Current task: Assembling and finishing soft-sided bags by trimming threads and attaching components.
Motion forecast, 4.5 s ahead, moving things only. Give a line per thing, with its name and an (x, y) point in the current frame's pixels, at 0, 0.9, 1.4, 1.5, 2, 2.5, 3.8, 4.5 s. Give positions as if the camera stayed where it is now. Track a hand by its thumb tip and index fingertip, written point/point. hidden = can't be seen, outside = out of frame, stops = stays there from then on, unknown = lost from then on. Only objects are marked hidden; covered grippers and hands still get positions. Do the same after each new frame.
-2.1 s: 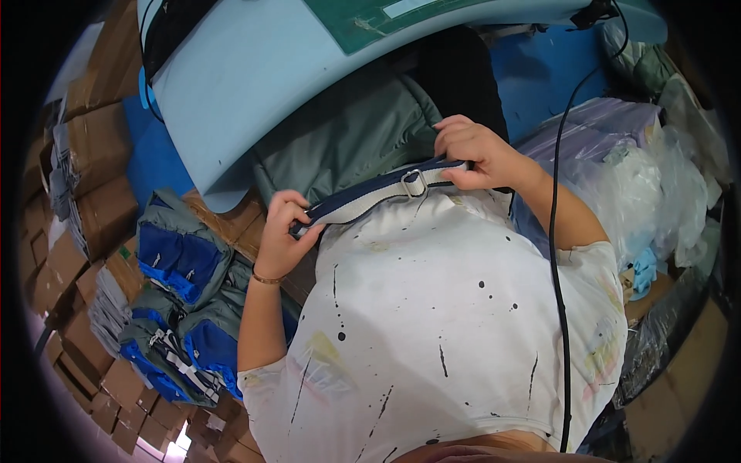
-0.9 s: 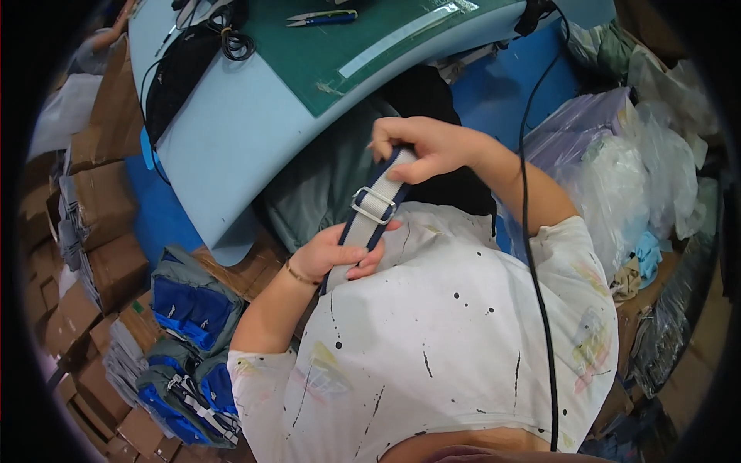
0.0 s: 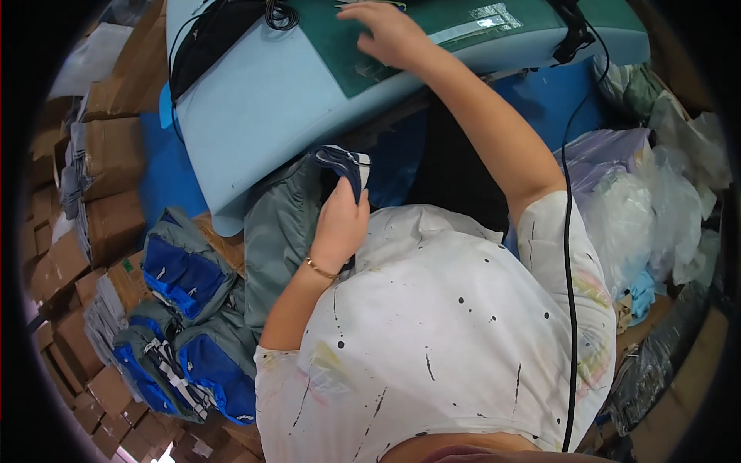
gray-green shoulder bag with striped strap: (284, 231) (269, 260) (155, 262) (205, 198) (222, 103) stops
blue and yellow thread snips: (373, 5) (385, 107) (398, 117) (415, 114) (414, 97) (391, 106) (391, 134) (389, 136)
left hand: (364, 193)/(355, 185) (215, 302)/(239, 267) unknown
right hand: (356, 28)/(340, 11) (383, 112)/(385, 111) (396, 125)/(396, 125) (412, 124)/(413, 122) (393, 105)/(399, 100) (372, 114)/(365, 107) (399, 155)/(395, 124) (393, 156)/(392, 130)

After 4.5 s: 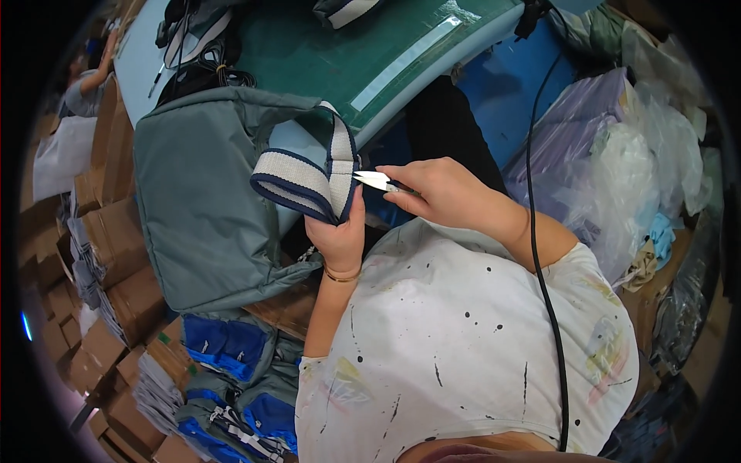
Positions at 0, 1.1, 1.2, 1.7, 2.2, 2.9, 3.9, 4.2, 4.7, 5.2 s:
blue and yellow thread snips: (382, 182) (374, 182) (373, 183) (372, 179) (372, 178) (370, 165) (385, 182) (387, 182) (390, 182) (381, 180)
left hand: (360, 189)/(322, 179) (342, 191)/(312, 177) (341, 191)/(310, 177) (341, 189)/(315, 176) (340, 191)/(314, 178) (332, 194)/(311, 179) (341, 199)/(316, 178) unknown
right hand: (392, 198)/(383, 171) (385, 198)/(378, 170) (384, 200)/(376, 172) (383, 197)/(376, 169) (388, 195)/(376, 172) (368, 186)/(369, 159) (398, 186)/(379, 169) (404, 188)/(385, 172) (406, 185)/(387, 169) (395, 190)/(382, 168)

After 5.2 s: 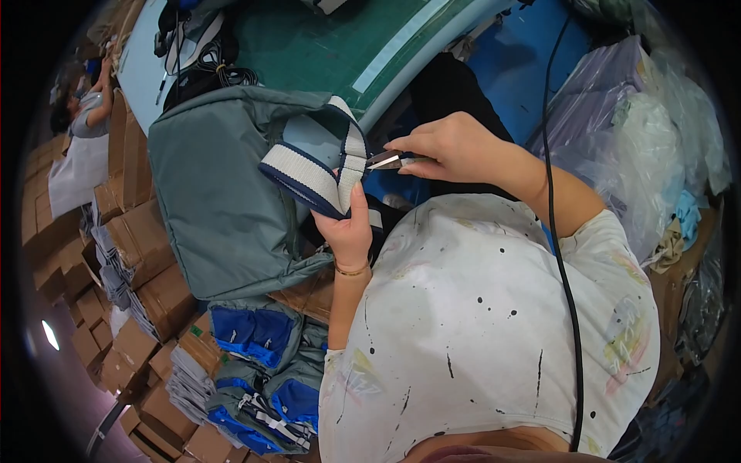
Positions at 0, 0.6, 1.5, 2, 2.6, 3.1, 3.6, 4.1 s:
blue and yellow thread snips: (393, 161) (388, 170) (384, 170) (386, 45) (374, 29) (365, 108) (364, 108) (372, 110)
left hand: (359, 187)/(331, 171) (356, 187)/(332, 175) (359, 191)/(335, 176) (363, 192)/(332, 177) (372, 186)/(342, 176) (376, 188)/(349, 179) (373, 183)/(332, 173) (359, 184)/(362, 175)
right hand: (407, 170)/(392, 149) (405, 178)/(390, 159) (398, 181)/(383, 162) (392, 61)/(378, 25) (366, 48)/(366, 22) (344, 140)/(361, 129) (347, 135)/(360, 126) (361, 132)/(368, 129)

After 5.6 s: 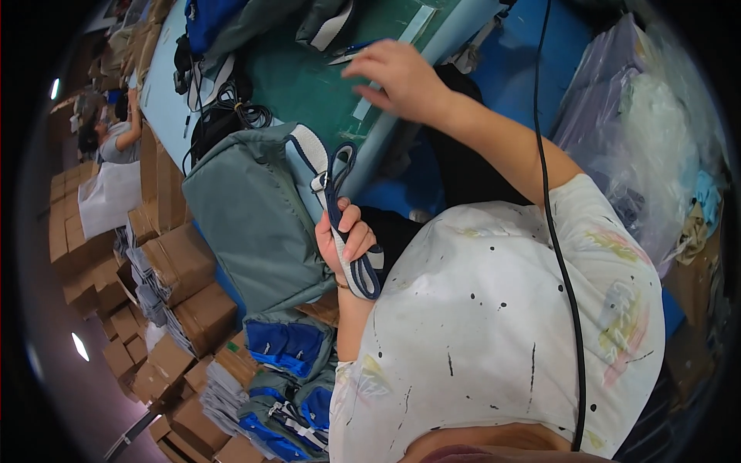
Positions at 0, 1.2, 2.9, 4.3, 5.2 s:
gray-green shoulder bag with striped strap: (257, 218) (273, 213) (268, 222) (257, 217) (257, 219)
white serrated tie strip: hidden hidden hidden (358, 200) (331, 224)
left hand: (323, 210)/(339, 205) (332, 197)/(349, 190) (333, 205)/(347, 200) (368, 217)/(333, 200) (376, 230)/(373, 209)
right hand: (364, 85)/(351, 69) (647, 183)/(642, 184) (642, 201)/(641, 204) (383, 200)/(366, 203) (357, 203)/(365, 210)

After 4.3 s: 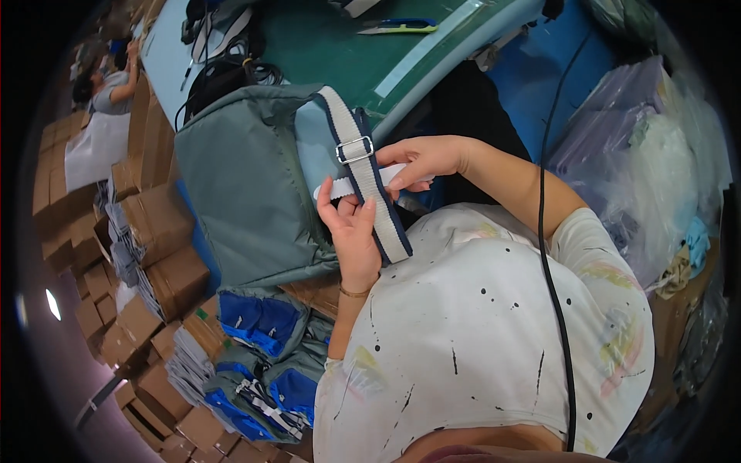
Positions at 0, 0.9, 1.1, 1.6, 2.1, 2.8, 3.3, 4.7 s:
white serrated tie strip: (361, 183) (329, 204) (332, 204) (365, 184) (366, 184) (394, 150) (392, 179) (346, 194)
left hand: (369, 202)/(333, 178) (375, 216)/(374, 194) (347, 201)/(342, 183) (350, 196)/(334, 186) (344, 196)/(336, 186) (346, 198)/(352, 188) (351, 202)/(354, 186) (358, 200)/(348, 181)
right hand: (390, 187)/(369, 187) (360, 186)/(367, 194) (359, 186)/(372, 193) (391, 190)/(383, 162) (387, 201)/(376, 164) (399, 156)/(395, 133) (403, 185)/(394, 179) (369, 201)/(356, 183)

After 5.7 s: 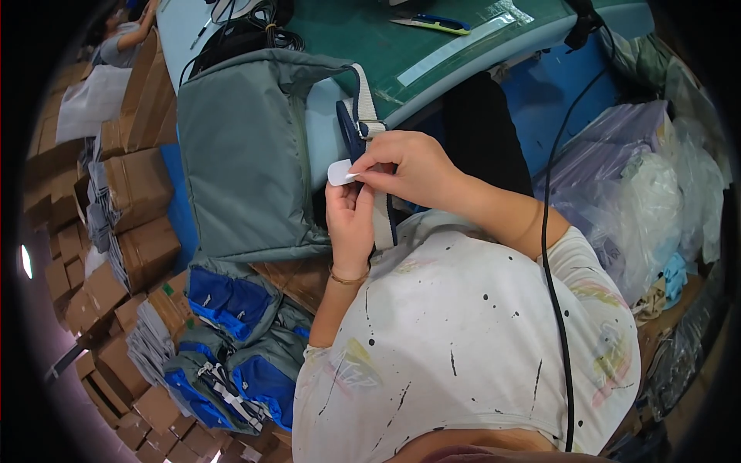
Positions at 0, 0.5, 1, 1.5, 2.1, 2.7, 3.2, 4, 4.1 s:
gray-green shoulder bag with striped strap: (249, 156) (247, 158) (244, 156) (239, 163) (241, 160) (243, 163) (245, 169) (241, 178) (242, 178)
white serrated tie strip: (344, 174) (340, 175) (342, 169) (350, 165) (370, 162) (365, 168) (342, 211) (352, 242) (347, 240)
left hand: (365, 183)/(353, 164) (347, 182)/(352, 173) (345, 184)/(336, 160) (347, 181)/(342, 162) (364, 178)/(360, 161) (362, 181)/(357, 171) (339, 215)/(330, 209) (346, 241)/(339, 238) (344, 239)/(336, 232)
right hand: (364, 181)/(357, 172) (358, 176)/(357, 170) (352, 171)/(359, 167) (354, 169)/(358, 167) (377, 165)/(375, 158) (369, 160)/(380, 144) (353, 211)/(356, 197) (343, 231)/(330, 226) (340, 231)/(332, 223)

